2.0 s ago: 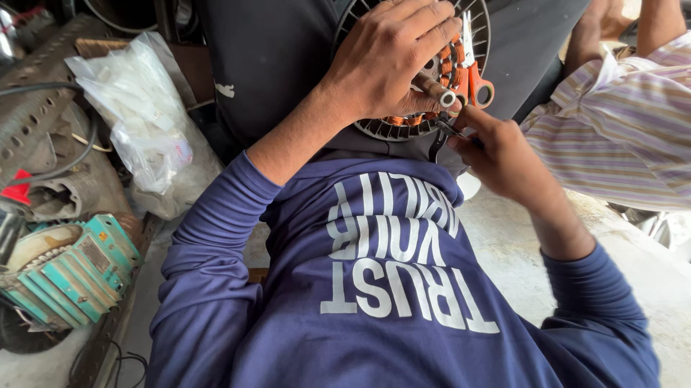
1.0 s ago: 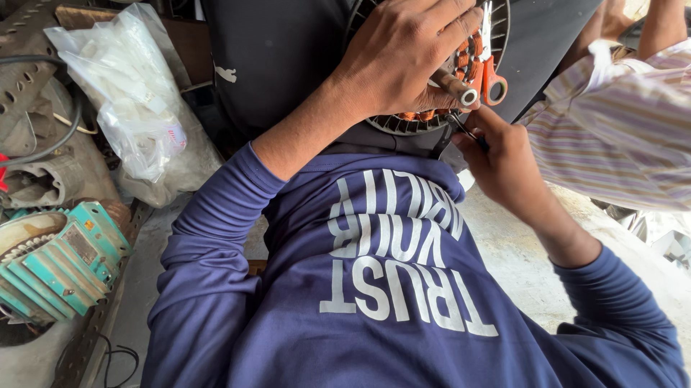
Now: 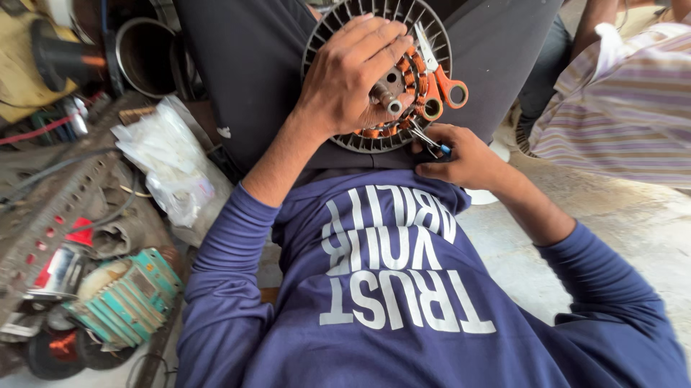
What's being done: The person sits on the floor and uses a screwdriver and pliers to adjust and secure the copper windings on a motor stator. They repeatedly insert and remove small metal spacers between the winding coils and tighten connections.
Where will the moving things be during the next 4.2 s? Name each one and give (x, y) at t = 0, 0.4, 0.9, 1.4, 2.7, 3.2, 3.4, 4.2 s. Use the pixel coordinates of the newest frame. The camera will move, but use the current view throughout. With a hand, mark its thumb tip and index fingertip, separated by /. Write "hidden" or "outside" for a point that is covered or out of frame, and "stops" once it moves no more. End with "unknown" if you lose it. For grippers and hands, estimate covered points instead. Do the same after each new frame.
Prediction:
copper-wound motor stator: (380, 88) (382, 90) (384, 90) (387, 97) (390, 100) (384, 95) stops
left hand: (415, 105)/(405, 37) (415, 102)/(404, 41) (416, 105)/(405, 44) (420, 92)/(417, 47) (403, 86)/(421, 59) (398, 82)/(416, 49) (398, 80)/(416, 51) (402, 78)/(420, 46)
right hand: (421, 173)/(418, 152) (413, 168)/(429, 161) (395, 159)/(419, 157) (408, 166)/(416, 158) (438, 167)/(439, 165) (424, 153)/(423, 141) (408, 164)/(416, 143) (411, 173)/(419, 162)

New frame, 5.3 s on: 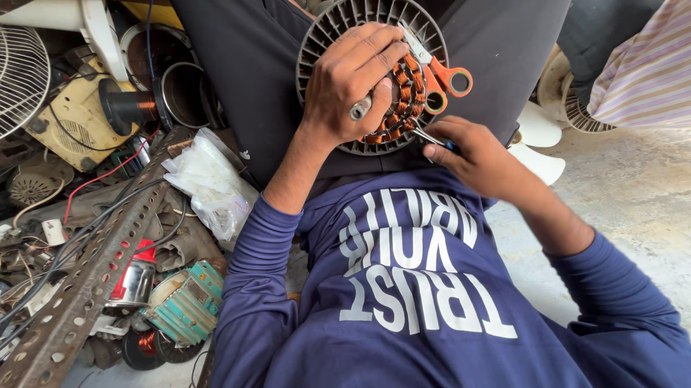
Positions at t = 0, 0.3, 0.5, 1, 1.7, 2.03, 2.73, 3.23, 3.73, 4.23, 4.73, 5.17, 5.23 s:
copper-wound motor stator: (380, 97) (377, 97) (374, 95) (375, 94) (380, 94) (381, 96) (363, 98) (373, 99) (369, 94) (368, 89) stops
blue-handled pliers: (438, 141) (438, 144) (433, 141) (426, 143) (415, 138) (444, 145) hidden hidden hidden hidden hidden hidden hidden
orange-handled scissors: (432, 65) (432, 65) (432, 65) (432, 65) (432, 65) (432, 65) (432, 65) (426, 75) (429, 75) (440, 162) (428, 160) stops
left hand: (384, 78)/(398, 44) (375, 82)/(395, 43) (372, 81)/(392, 42) (366, 78)/(389, 40) (375, 76)/(395, 40) (376, 78)/(395, 42) (393, 107)/(382, 53) (408, 145)/(392, 123) (403, 137)/(392, 129) (395, 135)/(390, 127) stops
right hand: (423, 150)/(422, 131) (429, 155)/(403, 151) (427, 151)/(412, 157) (417, 155)/(424, 138) (447, 168)/(422, 113) (458, 164)/(440, 127) outside (456, 105)/(460, 84) (431, 109)/(442, 60) (462, 193)/(441, 179) (441, 189)/(427, 180) (435, 187)/(422, 174) (435, 187)/(422, 174)

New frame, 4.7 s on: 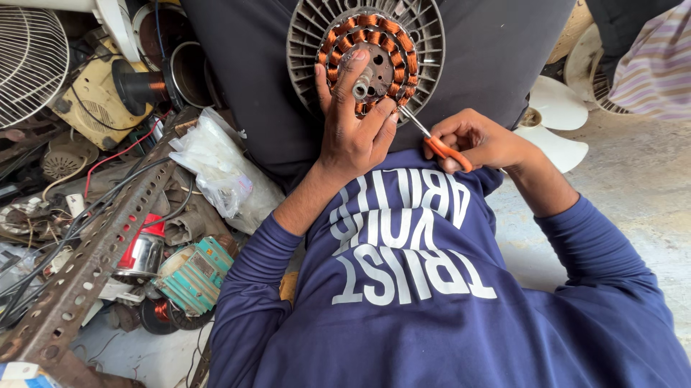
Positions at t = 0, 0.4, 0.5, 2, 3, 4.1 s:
copper-wound motor stator: (368, 65) (366, 63) (367, 64) (370, 89) (353, 55) (379, 115)
orange-handled scissors: (432, 140) (426, 137) (427, 137) (424, 50) hidden (422, 72)
left hand: (395, 112)/(390, 105) (394, 112)/(389, 106) (394, 112)/(389, 106) (364, 93)/(368, 77) (313, 71)/(323, 28) (355, 46)/(367, 26)
right hand: (443, 170)/(430, 161) (438, 168)/(426, 155) (438, 168)/(426, 154) (459, 70)/(471, 66) (391, 48)/(380, 21) outside

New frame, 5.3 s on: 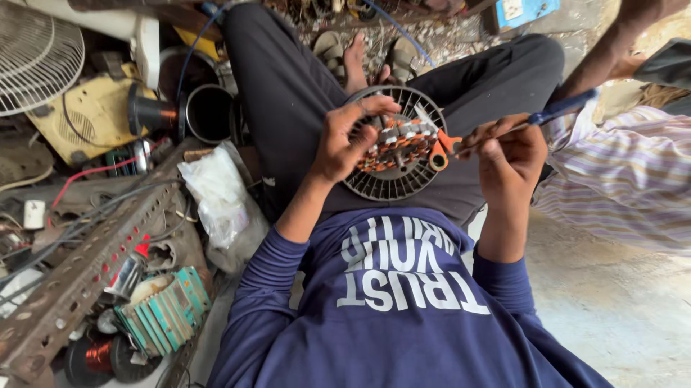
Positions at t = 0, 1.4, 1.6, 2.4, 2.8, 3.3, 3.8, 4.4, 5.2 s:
copper-wound motor stator: (395, 143) (393, 136) (394, 139) (392, 136) (393, 134) (395, 132) (400, 132) (398, 133) (394, 127)
blue-handled screwdriver: (534, 120) (430, 78) (413, 70) (423, 84) (441, 114) (458, 161) (458, 175) (492, 64) (460, 62)
left hand: (374, 125)/(391, 102) (393, 131)/(399, 108) (392, 132)/(398, 111) (391, 128)/(397, 108) (388, 124)/(395, 105) (388, 125)/(395, 107) (412, 149)/(405, 133) (412, 137)/(405, 133) (412, 144)/(403, 147)
right hand: (488, 145)/(495, 137) (414, 102)/(419, 102) (404, 97)/(409, 92) (409, 117)/(411, 112) (411, 124)/(414, 124) (415, 138)/(426, 145) (420, 147)/(431, 153) (454, 71)/(453, 70) (431, 68)/(432, 69)

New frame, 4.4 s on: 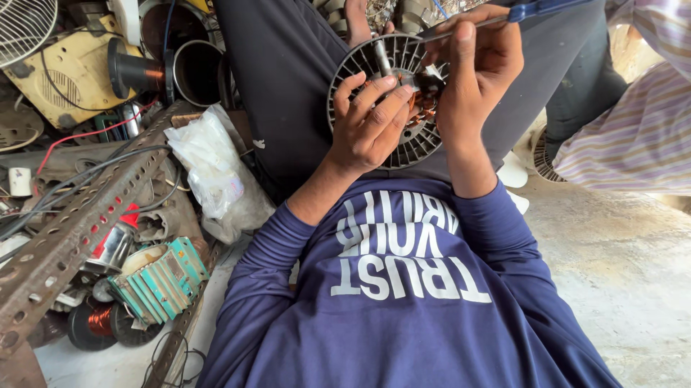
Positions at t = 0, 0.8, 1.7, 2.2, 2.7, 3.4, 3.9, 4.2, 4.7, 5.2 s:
copper-wound motor stator: (399, 99) (397, 92) (399, 103) (402, 101) (405, 94) (410, 118) (411, 118) (414, 121) (408, 109) (411, 104)
blue-handled screwdriver: (514, 14) (475, 12) (541, 13) (453, 118) (439, 114) stops
small copper wire coil: hidden hidden hidden hidden hidden hidden hidden hidden (401, 153) (428, 167)
left hand: (415, 104)/(408, 99) (416, 111)/(405, 115) (408, 122)/(398, 115) (408, 121)/(400, 108) (372, 106)/(369, 65) (389, 131)/(396, 102) (403, 119)/(416, 91) (460, 103)/(465, 96) (450, 78)/(461, 79) (415, 119)/(421, 102)
right hand: (467, 24)/(466, 23) (439, 21)/(440, 22) (477, 33)/(475, 39) (436, 149)/(444, 147) (432, 131)/(431, 122) (417, 138)/(412, 145) (415, 140)/(408, 151) (428, 129)/(409, 129) (424, 154)/(411, 167) (440, 171)/(446, 176)

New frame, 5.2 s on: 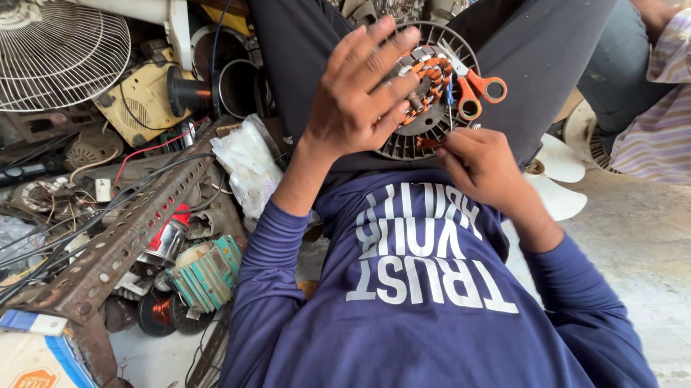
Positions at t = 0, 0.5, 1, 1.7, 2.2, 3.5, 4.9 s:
copper-wound motor stator: (410, 84) (404, 80) (399, 76) (396, 76) (394, 74) (385, 83) (384, 82)
blue-handled screwdriver: (449, 103) (449, 103) (449, 103) (449, 103) (449, 103) (412, 21) (340, 38)
small copper wire coil: (429, 143) (421, 131) (415, 119) (407, 120) stops
left hand: (403, 92)/(409, 74) (416, 120)/(425, 108) (331, 83)/(321, 54) (380, 103)/(346, 57) (375, 91)/(348, 48) (367, 99)/(352, 84) (368, 89)/(341, 94)
right hand: (442, 147)/(450, 152) (425, 141)/(422, 132) (419, 127)/(426, 119) (442, 101)/(439, 94) (452, 87)/(454, 77) (387, 45)/(395, 20) (353, 61)/(348, 51)

